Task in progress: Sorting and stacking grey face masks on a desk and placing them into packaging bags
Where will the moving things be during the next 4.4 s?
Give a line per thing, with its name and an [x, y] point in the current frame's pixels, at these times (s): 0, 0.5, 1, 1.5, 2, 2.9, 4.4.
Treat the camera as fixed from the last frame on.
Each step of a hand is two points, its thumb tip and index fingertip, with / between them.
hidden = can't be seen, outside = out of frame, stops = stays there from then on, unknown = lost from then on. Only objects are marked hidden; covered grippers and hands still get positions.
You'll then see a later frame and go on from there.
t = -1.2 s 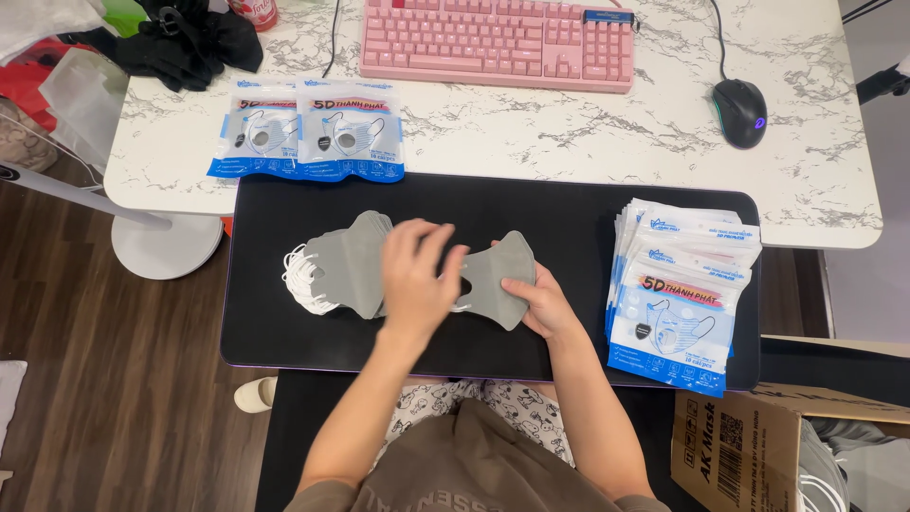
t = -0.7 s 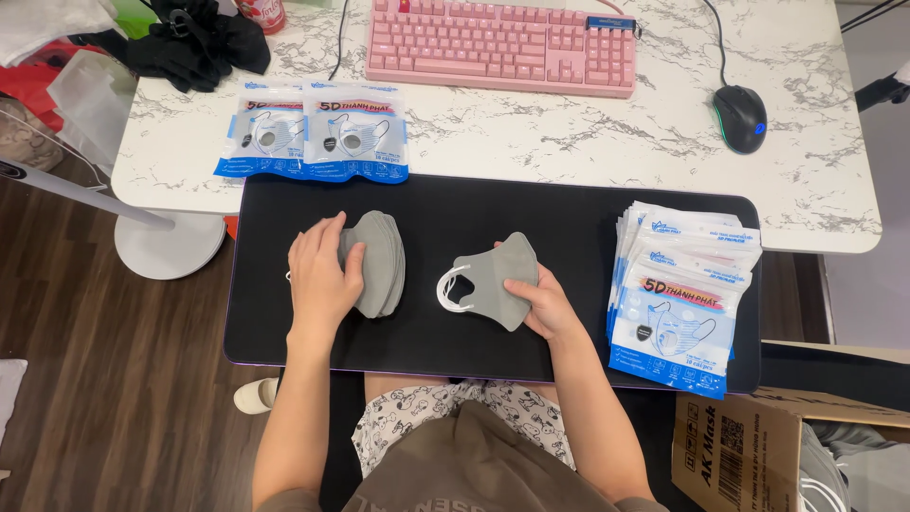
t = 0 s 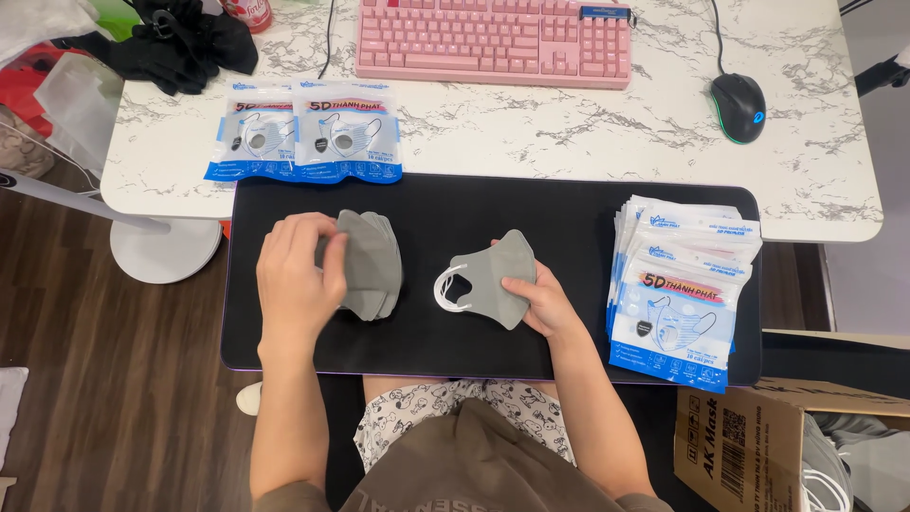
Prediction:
small stack of grey face masks: [496, 280] [516, 272] [506, 283] [500, 281] [496, 281] [496, 282] [508, 282]
grey face mask: [358, 262] [497, 285] [505, 283] [500, 281] [495, 281] [496, 282] hidden
grey face mask: hidden [357, 267] [357, 267] [357, 267] [357, 267] [355, 270] [507, 281]
left hand: [344, 233]/[337, 243] [486, 264]/[486, 246] [500, 255]/[498, 243] [466, 249]/[463, 234] [356, 242]/[340, 218] [336, 243]/[334, 244] [504, 258]/[496, 247]

